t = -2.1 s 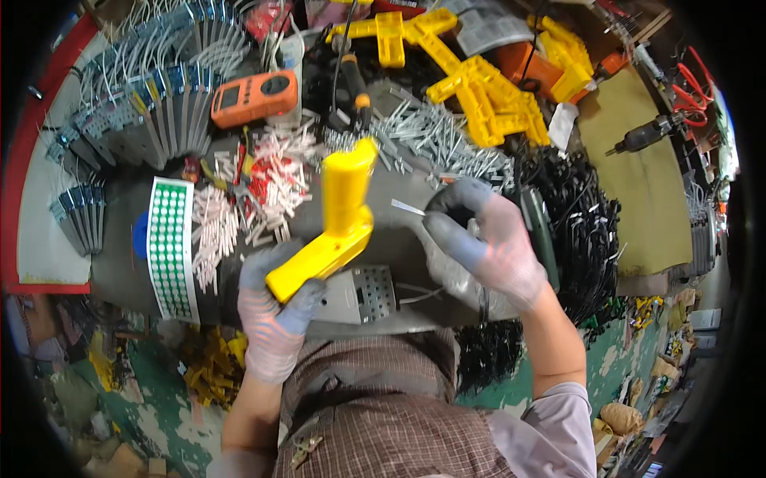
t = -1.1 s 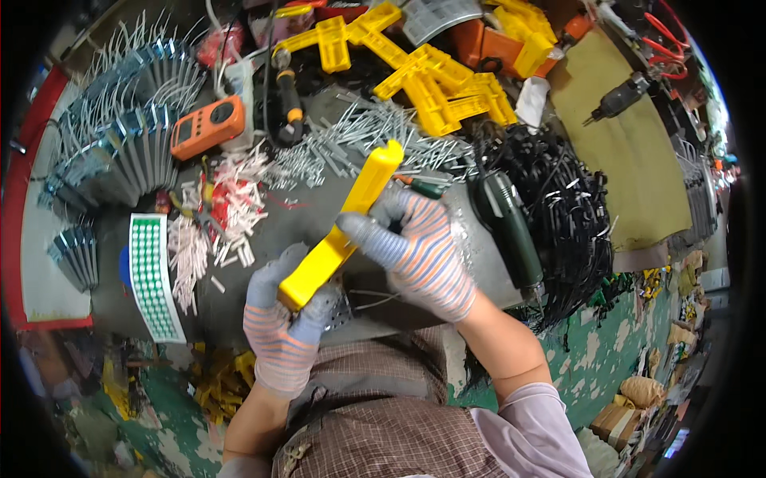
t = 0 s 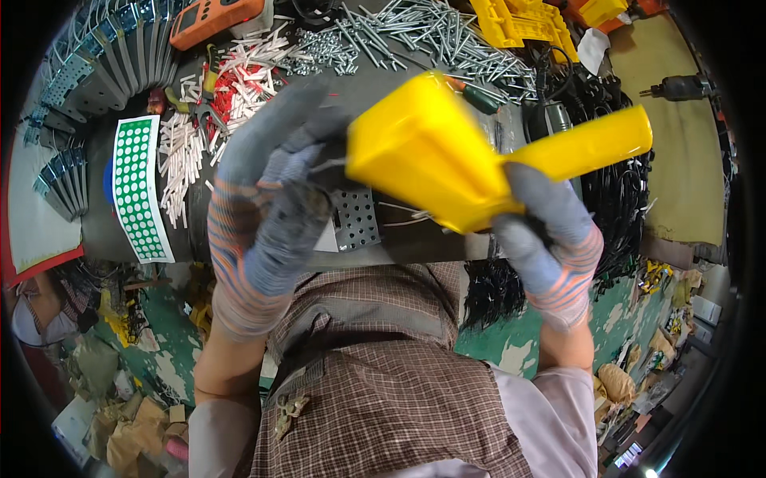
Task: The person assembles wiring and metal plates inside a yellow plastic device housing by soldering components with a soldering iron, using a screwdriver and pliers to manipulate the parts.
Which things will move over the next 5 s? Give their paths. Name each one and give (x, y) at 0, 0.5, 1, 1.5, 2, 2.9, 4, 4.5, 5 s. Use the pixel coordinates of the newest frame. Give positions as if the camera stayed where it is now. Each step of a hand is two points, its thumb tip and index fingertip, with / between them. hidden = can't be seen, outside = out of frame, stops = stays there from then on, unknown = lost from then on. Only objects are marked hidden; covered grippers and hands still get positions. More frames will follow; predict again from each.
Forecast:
yellow plastic housing half: (473, 173) (421, 185) (417, 190) (420, 200) stops
gray metal plate with perforated base: (343, 220) (340, 225) (343, 227) (344, 226) (342, 229) (339, 217) (318, 213) stops
dark green electric screwdriver: (555, 131) (555, 131) (555, 131) (596, 183) (568, 214) (555, 211) (559, 221) (559, 225) (563, 227)
left hand: (280, 220)/(305, 142) (399, 259)/(374, 176) (386, 246)/(375, 177) (386, 243)/(375, 178) (388, 245)/(374, 182) (391, 254)/(379, 172) (305, 90)/(309, 77) (307, 84)/(308, 75) (357, 237)/(350, 228)
right hand: (497, 229)/(498, 179) (433, 214)/(440, 176) (440, 258)/(456, 192) (589, 177)/(584, 160) (630, 203)/(615, 175) (618, 197)/(601, 174) (621, 214)/(601, 170) (624, 215)/(604, 175) (632, 224)/(611, 174)

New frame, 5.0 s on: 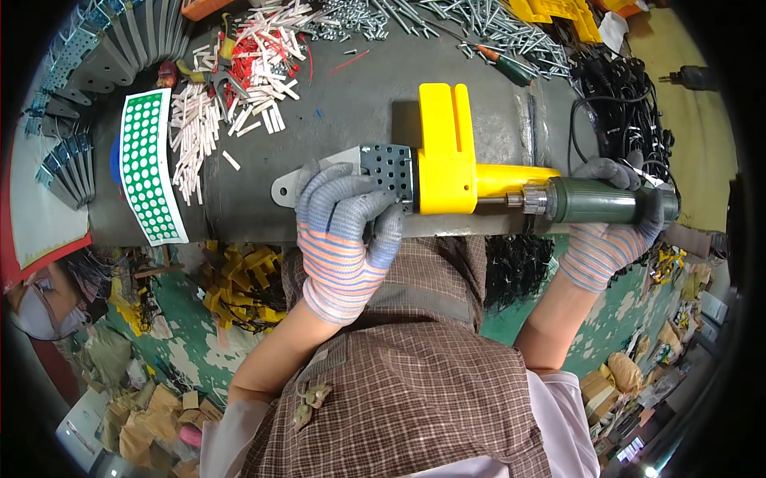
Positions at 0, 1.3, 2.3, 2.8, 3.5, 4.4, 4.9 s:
yellow plastic housing half: (458, 171) (458, 171) (454, 183) (445, 178) stops
gray metal plate with perforated base: (353, 174) (351, 175) (355, 191) (341, 189) stops
dark green electric screwdriver: (595, 201) (592, 214) (583, 179) (582, 167) (582, 171) (587, 181) (587, 173)
left hand: (388, 209)/(382, 199) (393, 213)/(398, 196) (421, 183)/(411, 88) (321, 52)/(321, 40) (353, 140)/(346, 126) (381, 183)/(376, 166) (381, 176)/(382, 155)
right hand: (659, 202)/(638, 151) (662, 222)/(643, 176) (642, 167)/(625, 153) (639, 154)/(615, 122) (642, 158)/(618, 129) (654, 179)/(632, 151) (652, 169)/(631, 139)

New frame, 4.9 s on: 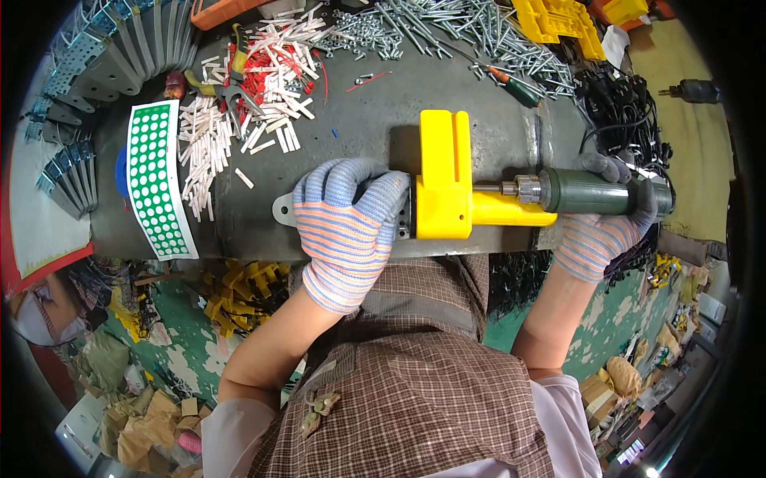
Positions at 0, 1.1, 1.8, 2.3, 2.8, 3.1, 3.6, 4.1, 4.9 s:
gray metal plate with perforated base: (353, 206) (366, 175) (355, 184) (349, 198) (352, 193) (342, 199) stops
dark green electric screwdriver: (589, 192) (588, 145) stops
black power cord with blue and brown leads: hidden hidden hidden hidden (677, 293) hidden (595, 206) (505, 276) (477, 257)
white twist tie: hidden hidden hidden hidden (631, 274) (617, 249) (576, 190) (496, 113) (496, 113)
left hand: (395, 197)/(397, 177) (398, 201)/(393, 176) (392, 251)/(391, 203) (377, 229)/(348, 158) (363, 218)/(341, 155) (547, 376)/(571, 306) (429, 364)/(458, 334) (468, 284)/(478, 281) (436, 194)/(440, 152)
right hand: (651, 190)/(632, 161) (501, 187)/(509, 166) (556, 174)/(572, 160) (643, 215)/(653, 213) (707, 273)/(702, 267) unknown

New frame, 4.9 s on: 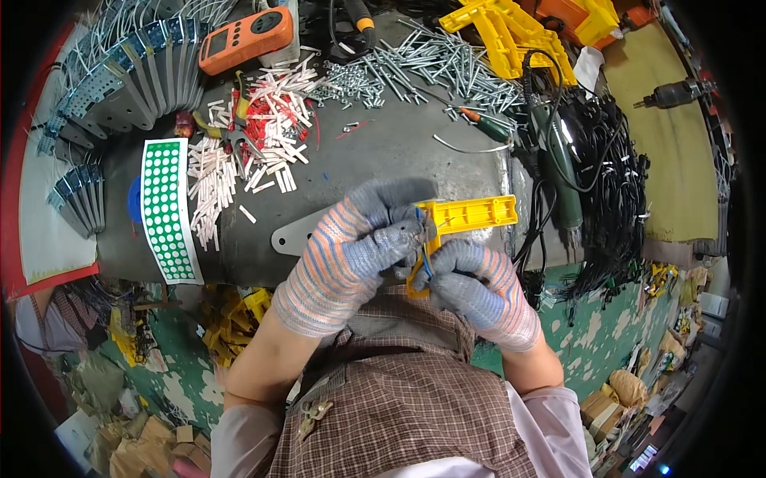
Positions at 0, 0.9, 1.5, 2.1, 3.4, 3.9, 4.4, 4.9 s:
black power cord with blue and brown leads: (449, 277) (473, 241) (482, 245) (470, 233) (493, 230) (479, 262) (472, 265) (468, 268)
white insulating sleeve: hidden hidden (400, 226) (406, 239) (476, 249) hidden hidden hidden
left hand: (409, 225)/(415, 190) (301, 163)/(303, 145) (397, 245)/(379, 231) (396, 261)/(396, 249) (252, 214)/(249, 203) (394, 250)/(377, 237) (407, 256)/(393, 246) (392, 259)/(398, 253)
right hand: (439, 280)/(425, 278) (451, 244)/(452, 235) (458, 247)/(464, 247) (443, 239)/(449, 243) (485, 222)/(490, 220) (460, 258)/(463, 259) (450, 265)/(455, 256) (449, 276)/(456, 260)

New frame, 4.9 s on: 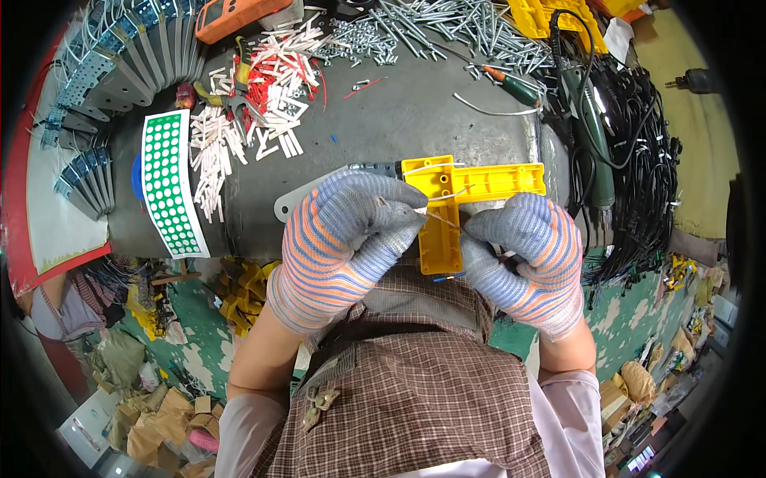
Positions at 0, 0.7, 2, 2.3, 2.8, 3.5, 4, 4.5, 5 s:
black power cord with blue and brown leads: (488, 245) (481, 228) (483, 250) (475, 231) (490, 224) (505, 180) (511, 193) (536, 201) (542, 204)
red indicator light with red leads: hidden hidden hidden hidden hidden (456, 165) (473, 164) (479, 228) (471, 238)
left hand: (403, 231)/(408, 225) (407, 240)/(409, 229) (274, 295)/(279, 264) (273, 145)/(272, 126) (304, 91)/(294, 85) (433, 178)/(428, 169) (457, 201)/(436, 179) (463, 227)/(453, 217) (436, 203)/(431, 175)
right hand: (466, 253)/(475, 234) (466, 237)/(450, 204) (477, 256)/(458, 242) (472, 232)/(451, 224) (485, 221)/(464, 218) (485, 166)/(464, 162) (471, 185)/(464, 185) (508, 199)/(489, 173) (513, 196)/(503, 194)

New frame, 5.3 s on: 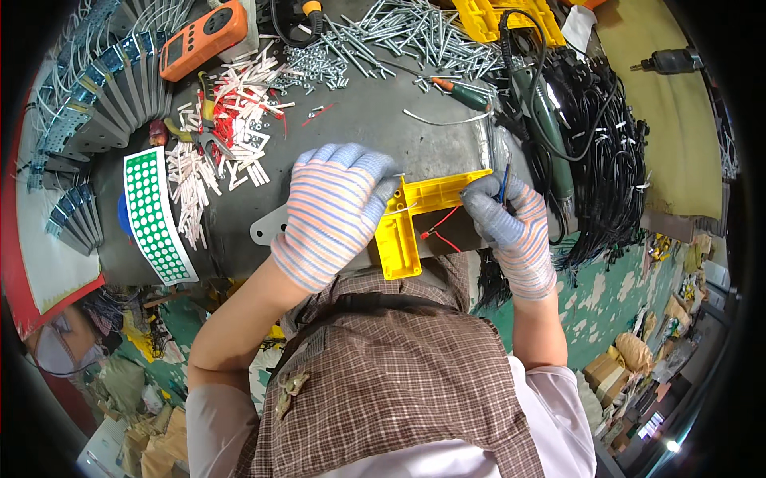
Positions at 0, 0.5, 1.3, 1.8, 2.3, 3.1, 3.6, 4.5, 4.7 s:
black power cord with blue and brown leads: (500, 206) (442, 187) (447, 193) (431, 183) (409, 183) (404, 185) (395, 192) (376, 183) (380, 192)
red indicator light with red leads: (429, 233) (376, 227) hidden hidden hidden hidden hidden hidden hidden
left hand: (386, 186)/(385, 169) (384, 193)/(385, 188) (386, 197)/(384, 183) (349, 190)/(344, 180) (354, 187)/(352, 184) (362, 197)/(358, 178) stops
right hand: (470, 198)/(465, 198) (402, 190)/(399, 180) (415, 193)/(413, 174) (425, 175)/(418, 159) (388, 178)/(388, 176) (379, 193)/(381, 183) (386, 197)/(380, 171) (392, 191)/(383, 171) (387, 199)/(384, 182)

